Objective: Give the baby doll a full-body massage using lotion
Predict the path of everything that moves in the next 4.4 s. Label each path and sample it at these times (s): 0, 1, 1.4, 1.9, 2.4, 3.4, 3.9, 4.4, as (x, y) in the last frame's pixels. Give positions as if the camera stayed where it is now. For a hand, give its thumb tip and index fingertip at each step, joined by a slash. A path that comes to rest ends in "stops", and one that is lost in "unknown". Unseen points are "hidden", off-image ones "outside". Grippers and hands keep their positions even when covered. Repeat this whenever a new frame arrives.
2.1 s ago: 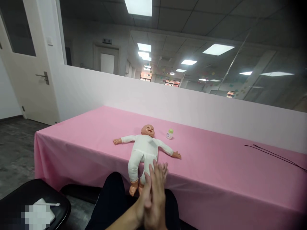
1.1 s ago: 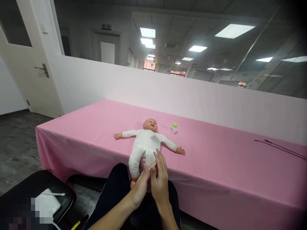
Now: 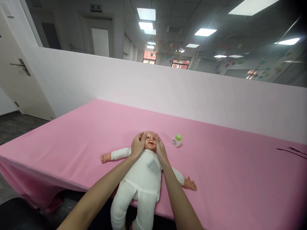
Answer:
baby doll in white outfit: (145, 171) (145, 172) (145, 173) (145, 172) (145, 171) (144, 170) (144, 170) (146, 161)
left hand: (145, 133)/(147, 134) (145, 135)/(145, 134) (146, 135)/(145, 135) (151, 145)/(144, 133) (149, 146)/(144, 133) (142, 147)/(139, 141) (124, 157)/(129, 150) (125, 146)/(126, 144)
right hand: (158, 135)/(154, 133) (155, 137)/(155, 134) (155, 137)/(155, 134) (152, 148)/(156, 134) (153, 149)/(157, 136) (157, 151)/(157, 148) (168, 172)/(170, 174) (174, 158)/(175, 158)

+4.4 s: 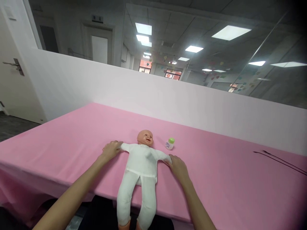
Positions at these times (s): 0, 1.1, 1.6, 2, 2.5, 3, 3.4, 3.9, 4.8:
left hand: (122, 148)/(123, 146) (133, 151)/(135, 148) (120, 140)/(119, 141) (134, 152)/(136, 152) (127, 145)/(126, 145) (126, 144)/(124, 143) (131, 161)/(137, 160) (117, 141)/(114, 142) (121, 143)/(119, 145)
right hand: (167, 159)/(169, 159) (163, 159)/(164, 154) (173, 153)/(173, 155) (155, 162)/(153, 158) (167, 153)/(169, 153) (169, 154)/(171, 152) (153, 169)/(148, 167) (175, 157)/(177, 158) (173, 157)/(174, 157)

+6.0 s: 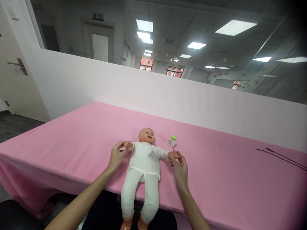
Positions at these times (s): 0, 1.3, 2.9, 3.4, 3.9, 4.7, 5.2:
left hand: (130, 147)/(130, 145) (136, 154)/(137, 151) unknown
right hand: (171, 155)/(172, 154) (156, 165)/(153, 161) (174, 141)/(174, 135) (162, 152)/(166, 138) (157, 154)/(160, 147) (155, 153)/(157, 146) (168, 156)/(168, 154)

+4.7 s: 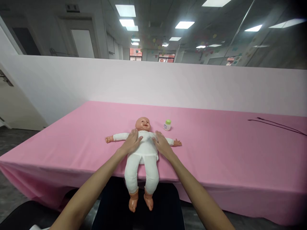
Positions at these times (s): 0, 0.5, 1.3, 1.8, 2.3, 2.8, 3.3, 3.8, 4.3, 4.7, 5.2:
left hand: (141, 137)/(137, 130) (124, 139)/(119, 132) (125, 150)/(130, 153) (126, 125)/(127, 123) (133, 130)/(132, 131) (128, 139)/(130, 140) (133, 130)/(132, 132) (127, 140)/(129, 138) (133, 130)/(132, 132) (124, 145)/(127, 145) (120, 131)/(109, 125)
right hand: (152, 138)/(154, 132) (165, 139)/(166, 137) (162, 156)/(159, 156) (161, 133)/(164, 131) (155, 133)/(156, 134) (159, 145)/(158, 143) (155, 133)/(157, 134) (160, 142)/(159, 141) (156, 133)/(158, 136) (160, 146)/(161, 146) (172, 134)/(174, 136)

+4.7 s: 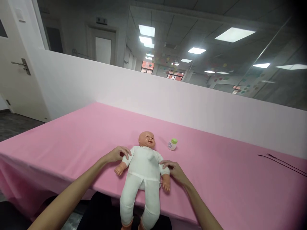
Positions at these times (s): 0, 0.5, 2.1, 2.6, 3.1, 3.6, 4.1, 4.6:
baby doll in white outfit: (145, 163) (145, 163) (146, 154) stops
left hand: (125, 158)/(127, 159) (122, 141)/(112, 132) (153, 144)/(158, 139) (169, 148)/(169, 149) (167, 145)/(170, 155) (145, 140)/(154, 139) (151, 148)/(147, 141) (147, 155)/(144, 147)
right hand: (163, 167)/(163, 167) (178, 156)/(178, 158) (171, 148)/(167, 145) (178, 141)/(174, 140) (163, 139)/(162, 132) (152, 145)/(154, 137) (149, 148)/(152, 142) (147, 157)/(148, 147)

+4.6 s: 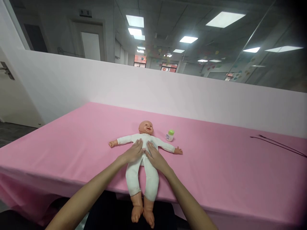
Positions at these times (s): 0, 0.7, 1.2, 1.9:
left hand: (146, 149)/(143, 141) (141, 149)/(136, 142) (146, 141)/(139, 135) (146, 142)/(140, 136)
right hand: (146, 151)/(146, 142) (149, 150)/(153, 143) (150, 140)/(153, 136) (150, 142)/(152, 137)

